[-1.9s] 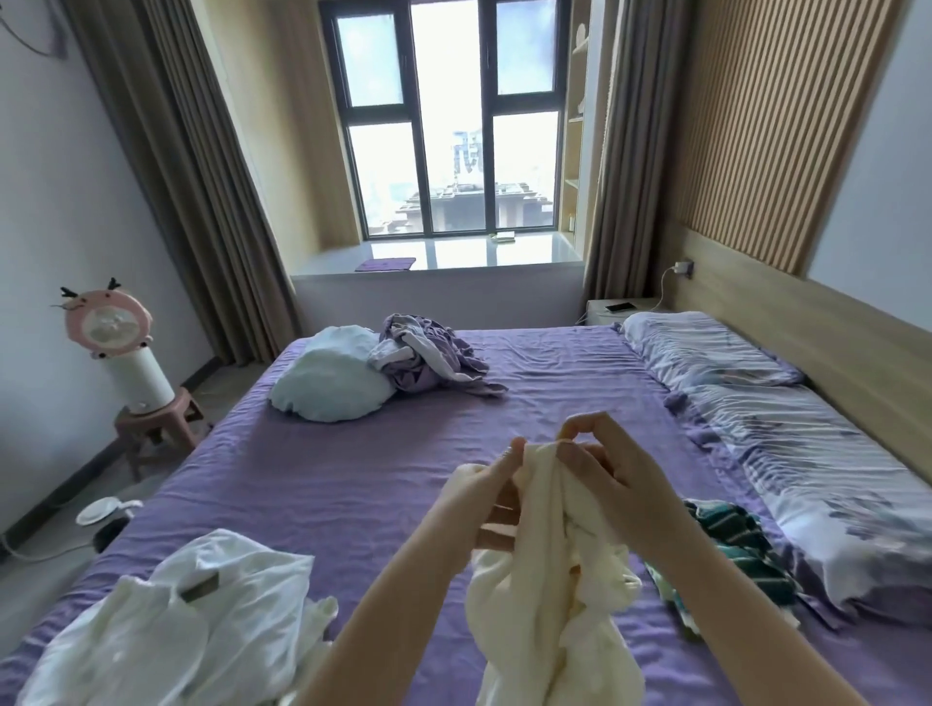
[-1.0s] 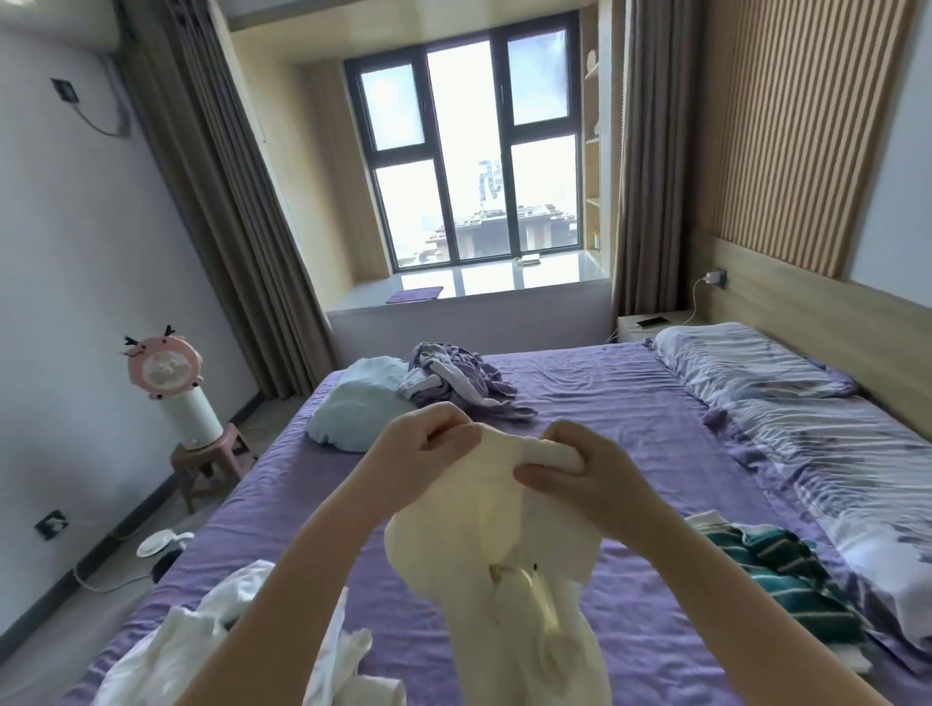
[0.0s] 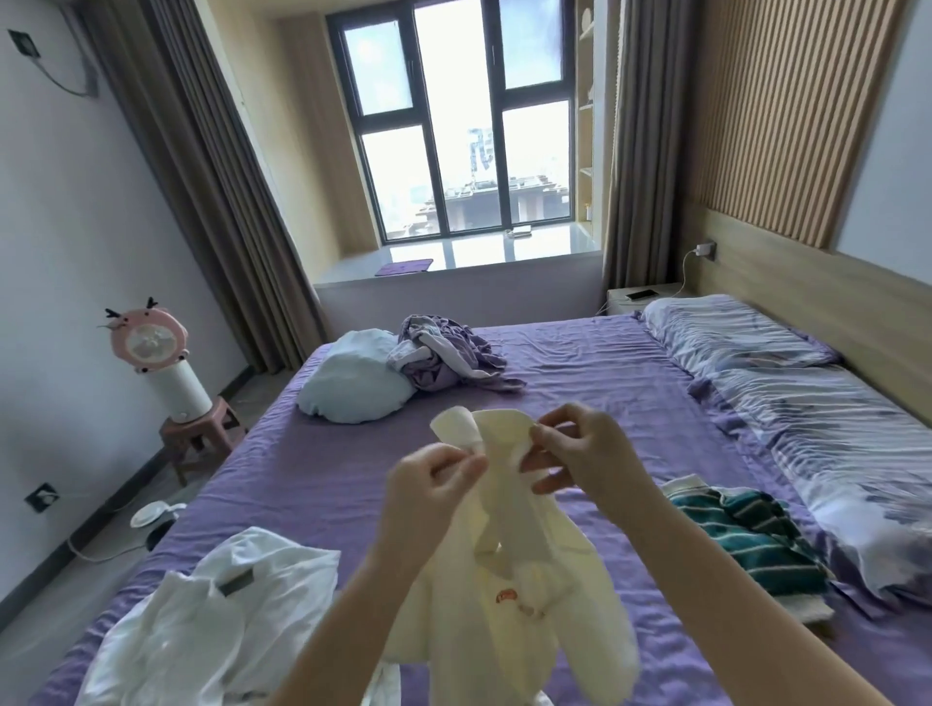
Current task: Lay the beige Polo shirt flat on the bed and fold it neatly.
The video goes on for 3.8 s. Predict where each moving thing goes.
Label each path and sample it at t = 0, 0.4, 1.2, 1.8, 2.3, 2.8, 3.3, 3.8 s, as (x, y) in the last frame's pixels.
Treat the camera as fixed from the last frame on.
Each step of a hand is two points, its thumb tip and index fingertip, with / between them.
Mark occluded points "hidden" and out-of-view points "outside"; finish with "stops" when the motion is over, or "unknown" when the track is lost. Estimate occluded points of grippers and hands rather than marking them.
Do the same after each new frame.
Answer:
beige polo shirt: (502, 604) (523, 631) (532, 597) (537, 609) (529, 612) (516, 665) outside outside
left hand: (486, 457)/(478, 470) (524, 477)/(520, 474) (541, 516)/(526, 510) (474, 459)/(479, 454) (518, 484)/(523, 480) (488, 566)/(484, 551) (370, 551)/(345, 567) (274, 463)/(265, 493)
right hand: (532, 428)/(535, 435) (571, 487)/(565, 488) (535, 472)/(536, 479) (566, 509)/(569, 508) (534, 512)/(541, 487) (541, 526)/(540, 531) (568, 528)/(564, 519) (587, 472)/(587, 463)

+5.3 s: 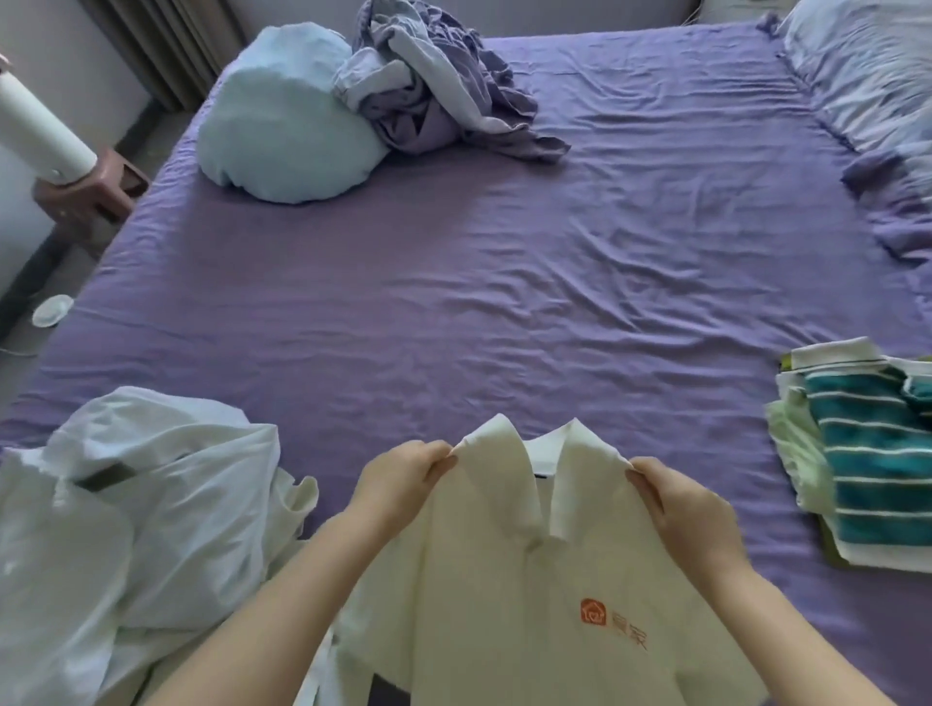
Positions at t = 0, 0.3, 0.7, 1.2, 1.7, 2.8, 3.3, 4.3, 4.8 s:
beige polo shirt: (536, 626) (522, 522) (498, 506) (598, 566) (552, 532) (525, 579) (496, 558) (532, 629) (541, 662)
left hand: (450, 450)/(441, 466) (452, 368)/(448, 379) (576, 472)/(595, 459) (662, 495)/(654, 444) (678, 535)/(674, 447) (401, 507)/(385, 507) (328, 434)/(341, 418) outside/(508, 689) outside
right hand: (633, 474)/(631, 481) (591, 368)/(592, 374) (619, 449)/(634, 425) (751, 456)/(759, 458) (787, 538)/(754, 479) (448, 434)/(439, 410) (438, 402)/(437, 380) outside/(562, 689) outside

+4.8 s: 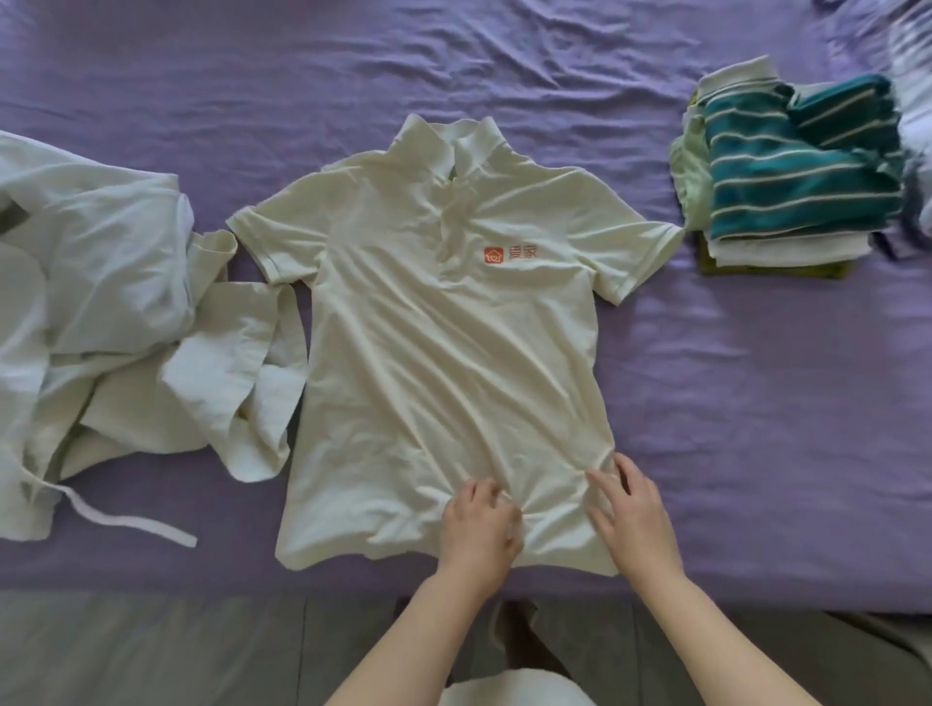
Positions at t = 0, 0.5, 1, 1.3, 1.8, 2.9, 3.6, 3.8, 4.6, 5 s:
beige polo shirt: (451, 357) (459, 363) (491, 378) (489, 368) (478, 372) (478, 345) (499, 311) (496, 298) (514, 323) (474, 316)
left hand: (518, 527)/(519, 509) (546, 488)/(557, 467) (529, 509)/(545, 489) (414, 498)/(395, 453) (356, 515)/(343, 539) (496, 367)/(494, 355) (602, 242)/(595, 221) (593, 230)/(591, 208) (558, 210)/(544, 192) (488, 204)/(492, 194)
right hand: (590, 505)/(586, 464) (631, 491)/(631, 515) (621, 539)/(612, 489) (486, 506)/(477, 462) (444, 497)/(447, 452) (575, 341)/(568, 312) (676, 193)/(665, 159) (658, 216)/(656, 156) (580, 239)/(571, 228) (538, 247)/(533, 243)

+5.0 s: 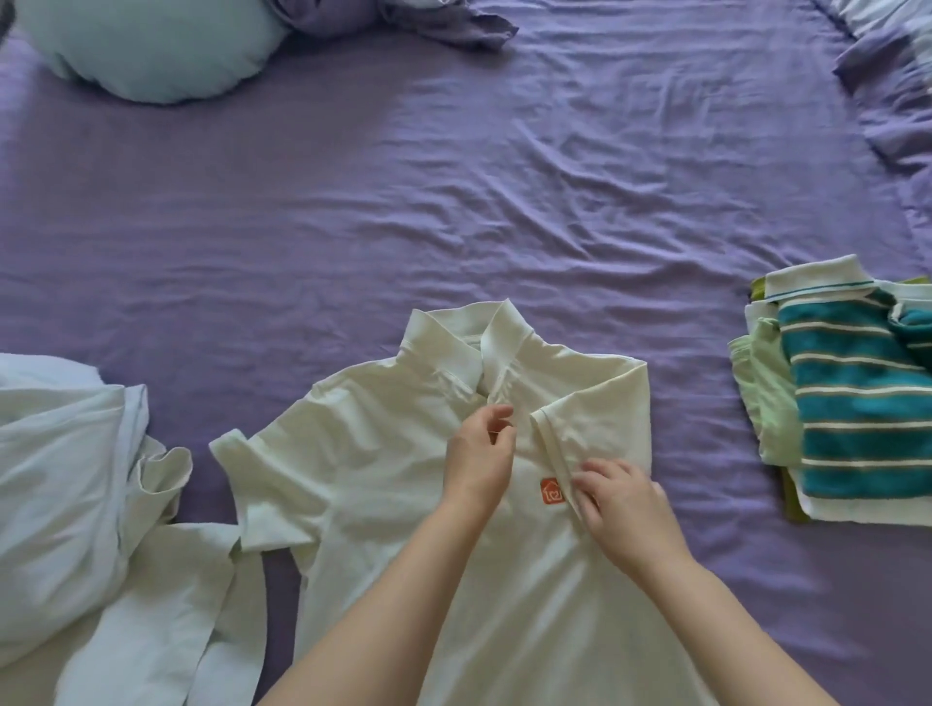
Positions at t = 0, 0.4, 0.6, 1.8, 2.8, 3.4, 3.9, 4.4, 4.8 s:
beige polo shirt: (488, 582) (474, 544) (479, 494) (475, 496) (502, 520) (502, 535) (483, 544) (472, 555) (449, 567)
left hand: (507, 427)/(512, 408) (441, 347)/(436, 333) (426, 308)/(415, 290) (403, 325)/(407, 331) (544, 384)/(543, 383) (508, 418)/(520, 396) (410, 386)/(438, 367) (435, 353)/(426, 350) (279, 431)/(283, 397)
right hand: (571, 484)/(564, 468) (493, 351)/(496, 342) (494, 310)/(518, 304) (543, 336)/(538, 322) (533, 348)/(554, 351) (547, 355)/(555, 332) (520, 343)/(539, 317) (491, 455)/(474, 418) (427, 469)/(445, 417)

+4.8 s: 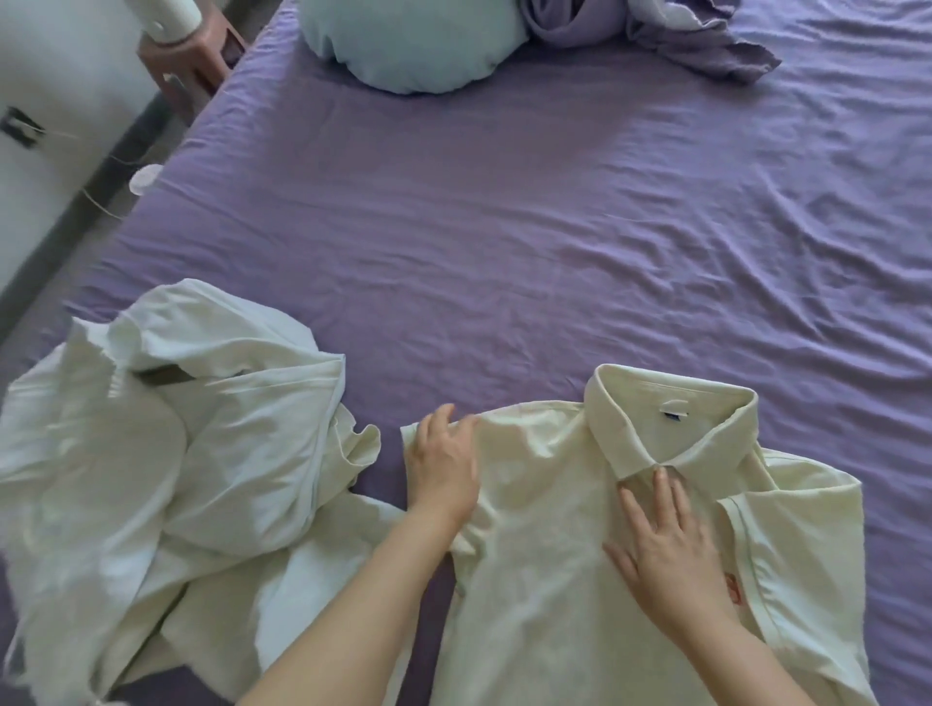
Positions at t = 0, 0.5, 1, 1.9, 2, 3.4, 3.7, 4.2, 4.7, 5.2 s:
beige polo shirt: (619, 640) (642, 673) (651, 671) (616, 688) (606, 689) (618, 672) (632, 683) outside outside outside
left hand: (464, 441)/(470, 408) (612, 494)/(655, 467) (654, 458)/(640, 444) (529, 476)/(546, 456) (473, 454)/(483, 432) (512, 462)/(524, 441) (539, 520)/(536, 460) (536, 696)/(539, 629) outside outside
right hand: (604, 526)/(624, 474) (669, 477)/(656, 452) (697, 487)/(695, 478) (610, 505)/(621, 456) (564, 507)/(573, 456) (547, 561)/(565, 514) (527, 598)/(551, 538) outside outside outside

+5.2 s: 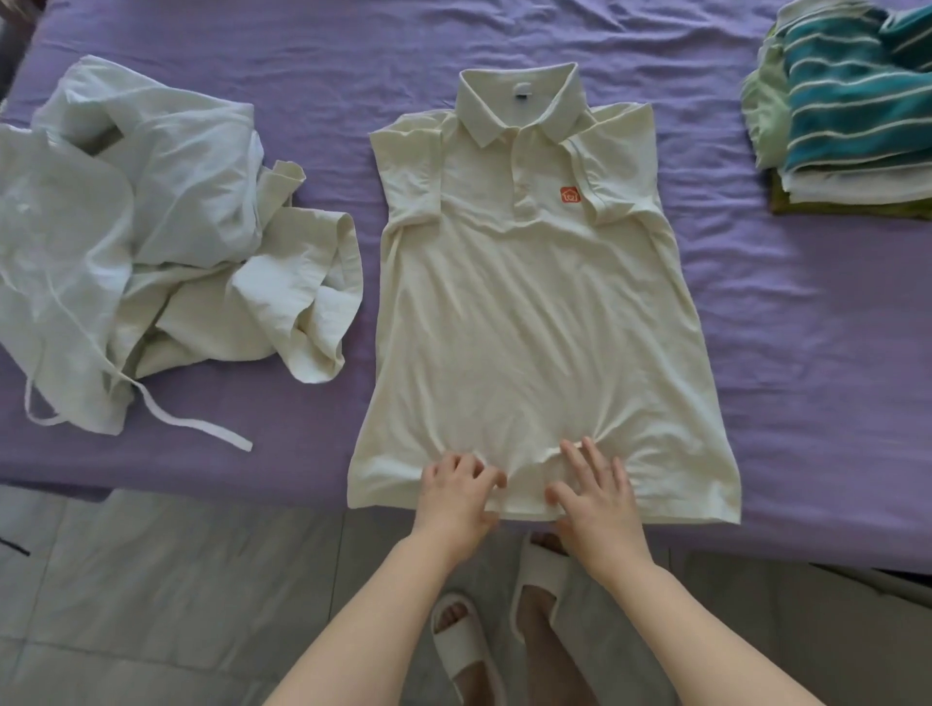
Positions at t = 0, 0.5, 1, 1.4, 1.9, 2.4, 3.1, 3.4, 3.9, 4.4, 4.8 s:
beige polo shirt: (536, 298) (537, 292) (536, 222) (517, 178) (517, 156) (517, 152) (510, 178) (503, 180) (514, 187) (465, 126) (437, 139)
left hand: (498, 509)/(503, 474) (487, 456)/(496, 456) (479, 264)/(445, 290) (421, 109)/(425, 131) (438, 52)/(433, 79) (502, 148)/(519, 135) (445, 130)/(429, 105) (541, 203)/(536, 209) (581, 163)/(574, 162) (483, 27)/(522, 56) (347, 87)/(398, 102)
right hand: (564, 535)/(561, 513) (564, 424)/(572, 426) (580, 264)/(621, 279) (594, 112)/(601, 129) (600, 29)/(610, 44) (562, 79)/(561, 73) (506, 114)/(521, 82) (575, 149)/(582, 169) (636, 170)/(652, 163) (504, 116)/(513, 44) (392, 170)/(379, 104)

